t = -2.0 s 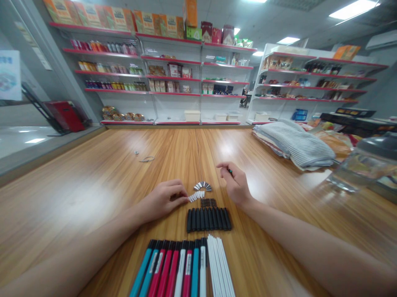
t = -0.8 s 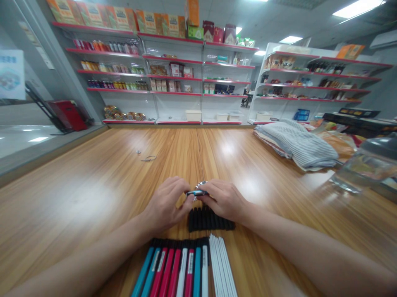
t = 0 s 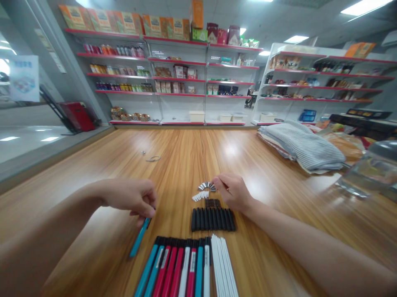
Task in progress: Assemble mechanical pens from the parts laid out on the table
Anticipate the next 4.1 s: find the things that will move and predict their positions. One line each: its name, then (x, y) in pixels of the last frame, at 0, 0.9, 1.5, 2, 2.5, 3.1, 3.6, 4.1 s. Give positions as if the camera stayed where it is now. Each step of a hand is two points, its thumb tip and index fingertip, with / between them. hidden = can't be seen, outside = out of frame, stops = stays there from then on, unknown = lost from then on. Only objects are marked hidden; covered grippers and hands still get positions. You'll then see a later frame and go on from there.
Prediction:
teal pen barrel with black top: (140, 237) (136, 266) stops
left hand: (153, 215)/(144, 221) (153, 235)/(152, 236) (156, 234)/(156, 235) (159, 235)/(158, 231) (176, 174)/(166, 185) (168, 181)/(165, 192) (177, 186)/(172, 191) (168, 187)/(174, 192)
right hand: (215, 180)/(214, 187) (214, 181)/(213, 189) (217, 177)/(217, 187) (224, 169)/(221, 179) unknown

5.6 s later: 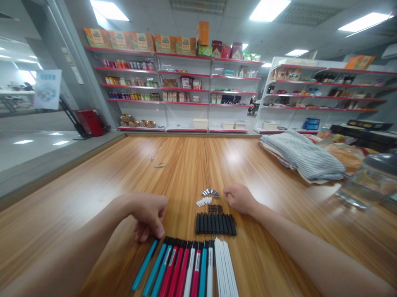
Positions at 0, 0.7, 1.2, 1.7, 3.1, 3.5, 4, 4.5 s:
teal pen barrel with black top: (145, 264) (148, 228) (186, 184) (202, 197) (205, 190) (189, 188) (188, 182) (189, 182)
left hand: (160, 238)/(149, 237) (164, 218)/(150, 218) (189, 185)/(190, 180) (199, 193)/(198, 190) (198, 193)/(199, 189) (192, 187)/(192, 189) (188, 183)/(184, 184) (190, 185)/(189, 182)
right hand: (230, 195)/(228, 201) (224, 187)/(228, 201) (224, 186)/(224, 191) (212, 206)/(205, 198) (216, 195)/(221, 201) (219, 189)/(218, 193) (224, 183)/(228, 194) (238, 275)/(276, 279)

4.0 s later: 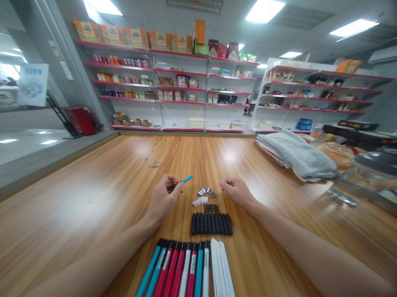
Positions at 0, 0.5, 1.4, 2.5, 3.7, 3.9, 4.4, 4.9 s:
teal pen barrel with black top: (183, 181) (185, 182) (174, 178) (189, 193) (192, 199) (191, 199) (197, 204) (195, 203)
white pen refill: (230, 270) (230, 270) (256, 273) hidden (226, 201) (226, 201) (217, 223) (218, 217)
left hand: (183, 183)/(179, 184) (185, 185)/(184, 182) (176, 179)/(176, 180) (194, 194)/(195, 194) (192, 203)/(191, 206) (191, 204)/(191, 206) (199, 205)/(201, 206) (203, 209)/(204, 207)
right hand: (220, 182)/(224, 193) (235, 276)/(273, 278) (263, 272)/(274, 277) (231, 190)/(221, 183) (221, 195)/(220, 196) (221, 195)/(220, 196) (206, 213)/(205, 205) (208, 209)/(210, 206)

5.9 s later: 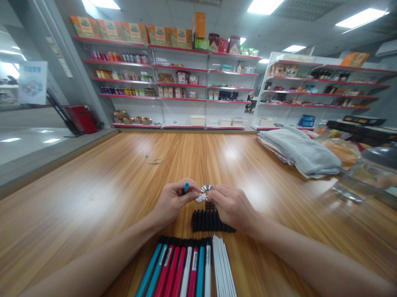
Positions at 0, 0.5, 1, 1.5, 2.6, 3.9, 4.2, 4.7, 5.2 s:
teal pen barrel with black top: (186, 188) (189, 194) (195, 187) hidden hidden hidden hidden hidden hidden
left hand: (200, 194)/(200, 194) (204, 198)/(203, 198) (199, 191)/(203, 184) (199, 197)/(204, 191) (202, 204)/(198, 205) (198, 201)/(194, 203) stops

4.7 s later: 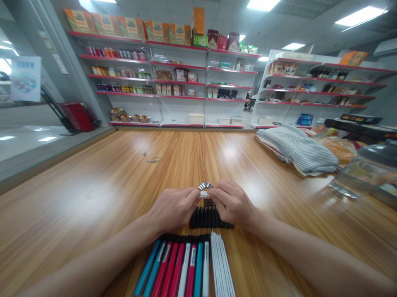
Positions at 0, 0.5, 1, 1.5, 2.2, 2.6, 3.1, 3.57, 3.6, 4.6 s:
black pen grip section: hidden hidden hidden hidden hidden hidden (230, 218) (230, 218) (230, 218) (235, 178)
left hand: (198, 201)/(195, 202) (196, 199)/(194, 201) (196, 204)/(198, 205) (198, 199)/(198, 195) (200, 203)/(198, 201) (193, 199)/(197, 198) (189, 196)/(191, 198) (192, 196)/(191, 198) (191, 196)/(191, 198) (194, 199)/(195, 200)
right hand: (214, 196)/(209, 197) (216, 193)/(216, 196) (210, 200)/(207, 201) (213, 194)/(212, 197) (214, 197)/(216, 203) (214, 195)/(214, 198) (220, 182)/(219, 185) (228, 212)/(239, 213) (229, 214)/(239, 214) (229, 177)/(234, 181)

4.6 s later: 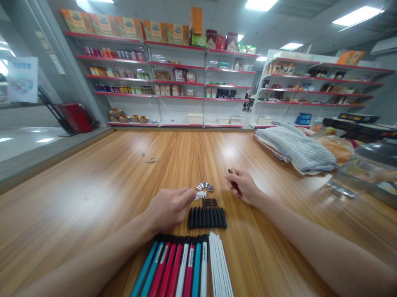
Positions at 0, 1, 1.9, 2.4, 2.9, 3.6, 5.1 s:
black pen grip section: (233, 177) (211, 192) (205, 194) (202, 198) (201, 200) (201, 198) (204, 198)
left hand: (192, 199)/(193, 200) (190, 199)/(191, 201) (194, 200)/(193, 203) (197, 203)/(198, 197) (197, 204)/(199, 200) (197, 203)/(195, 202) (200, 204)/(197, 202)
right hand: (227, 176)/(232, 181) (212, 196)/(210, 194) (210, 199)/(205, 191) (211, 199)/(205, 195) (208, 200)/(215, 203) (207, 201)/(208, 199) (209, 196)/(217, 204)

